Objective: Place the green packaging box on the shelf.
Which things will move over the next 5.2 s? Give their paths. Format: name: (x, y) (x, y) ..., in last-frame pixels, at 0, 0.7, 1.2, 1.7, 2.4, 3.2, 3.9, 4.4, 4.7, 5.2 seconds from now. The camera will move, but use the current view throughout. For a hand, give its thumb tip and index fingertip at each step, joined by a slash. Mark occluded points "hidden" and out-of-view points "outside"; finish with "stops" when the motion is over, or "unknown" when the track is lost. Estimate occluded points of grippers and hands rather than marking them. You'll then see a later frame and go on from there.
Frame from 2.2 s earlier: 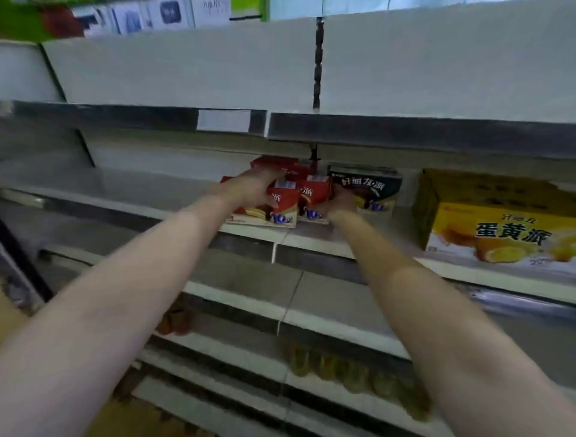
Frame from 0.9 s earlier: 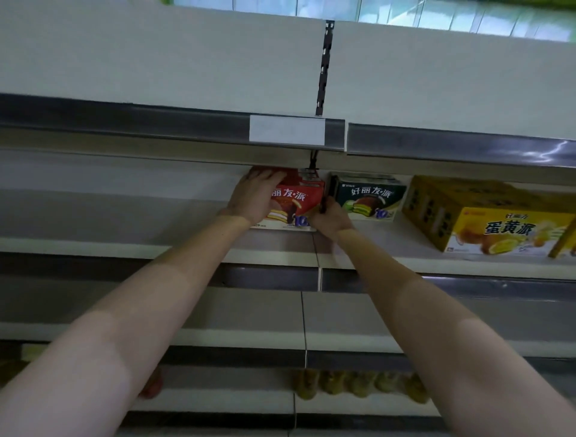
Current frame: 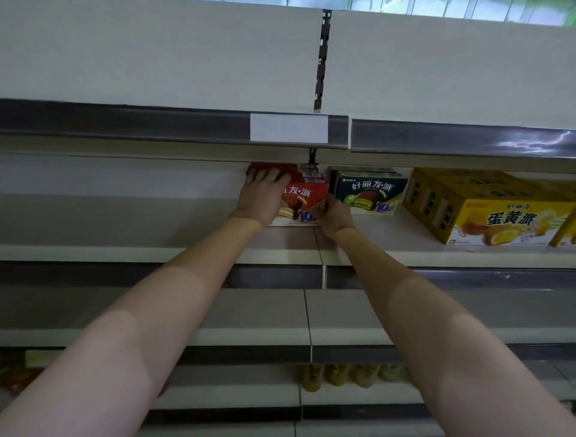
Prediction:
left hand: (286, 204)/(286, 176) (319, 215)/(324, 198) outside outside outside unknown
right hand: (312, 207)/(318, 200) (360, 230)/(360, 230) outside outside outside unknown

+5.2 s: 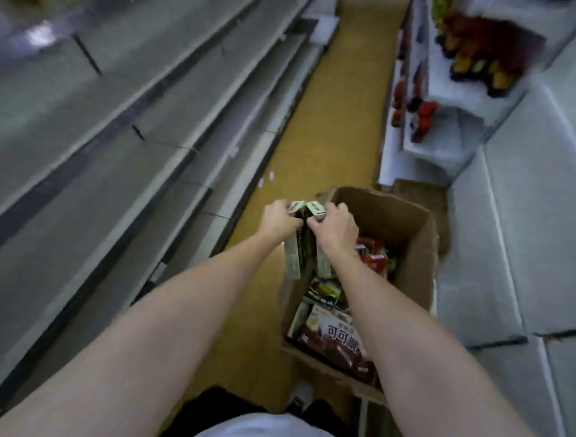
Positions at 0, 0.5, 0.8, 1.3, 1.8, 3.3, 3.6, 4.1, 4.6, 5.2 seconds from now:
green Orion pie box: (294, 240) (34, 323) outside hidden hidden hidden hidden hidden hidden hidden
green Orion pie box: (320, 237) (87, 294) outside outside hidden hidden hidden hidden hidden hidden
left hand: (297, 222)/(294, 217) (3, 305)/outside outside unknown
right hand: (311, 217)/(324, 214) (54, 296)/(78, 278) outside outside unknown

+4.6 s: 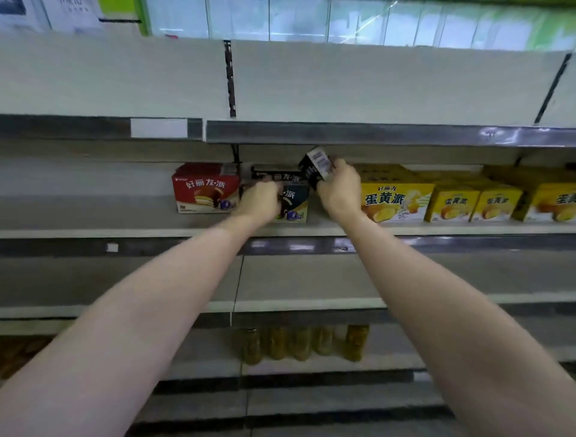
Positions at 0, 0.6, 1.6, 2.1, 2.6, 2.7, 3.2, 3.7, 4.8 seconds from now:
green Orion pie box: (277, 203) (294, 189) (294, 189) (294, 189) (294, 189) (294, 189) (294, 189) hidden hidden
green Orion pie box: (320, 177) (277, 221) (258, 214) (273, 207) (252, 183) (256, 185) (270, 212) (278, 203) (286, 199)
left hand: (275, 202)/(280, 190) (266, 217)/(262, 201) (238, 185)/(240, 185) (274, 202)/(270, 183) (241, 171)/(227, 172) (243, 183)/(236, 180) (256, 221)/(240, 209) (262, 216)/(250, 198) (258, 207)/(249, 203)
right hand: (321, 185)/(325, 171) (292, 207)/(307, 197) (268, 208)/(277, 192) (283, 191)/(286, 178) (268, 200)/(280, 207) (265, 207)/(274, 211) (292, 209)/(295, 182) (299, 214)/(308, 201) (309, 213)/(322, 205)

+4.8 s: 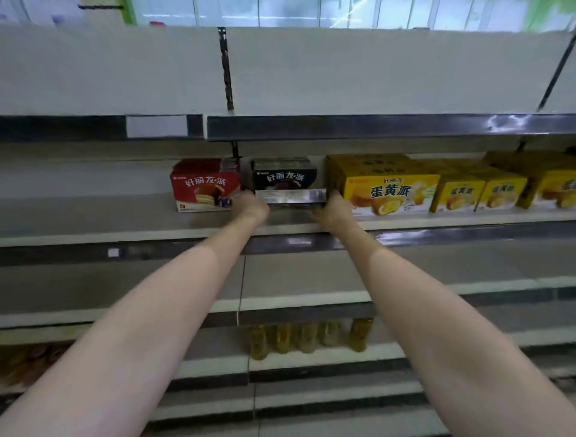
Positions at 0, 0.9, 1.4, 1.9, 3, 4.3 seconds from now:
left hand: (262, 204)/(252, 200) (268, 195)/(262, 190) (271, 205)/(273, 202) (357, 233)/(359, 237) outside outside
right hand: (315, 208)/(327, 199) (305, 198)/(318, 177) (314, 204)/(321, 195) (399, 253)/(398, 251) outside outside

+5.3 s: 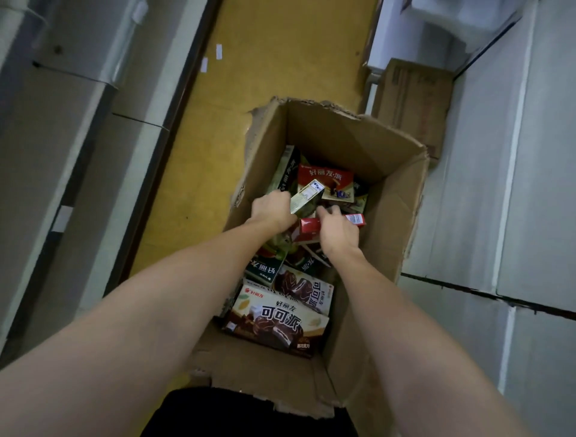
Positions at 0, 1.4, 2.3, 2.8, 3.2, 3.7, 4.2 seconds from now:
green Orion pie box: (301, 204) outside hidden hidden hidden hidden hidden

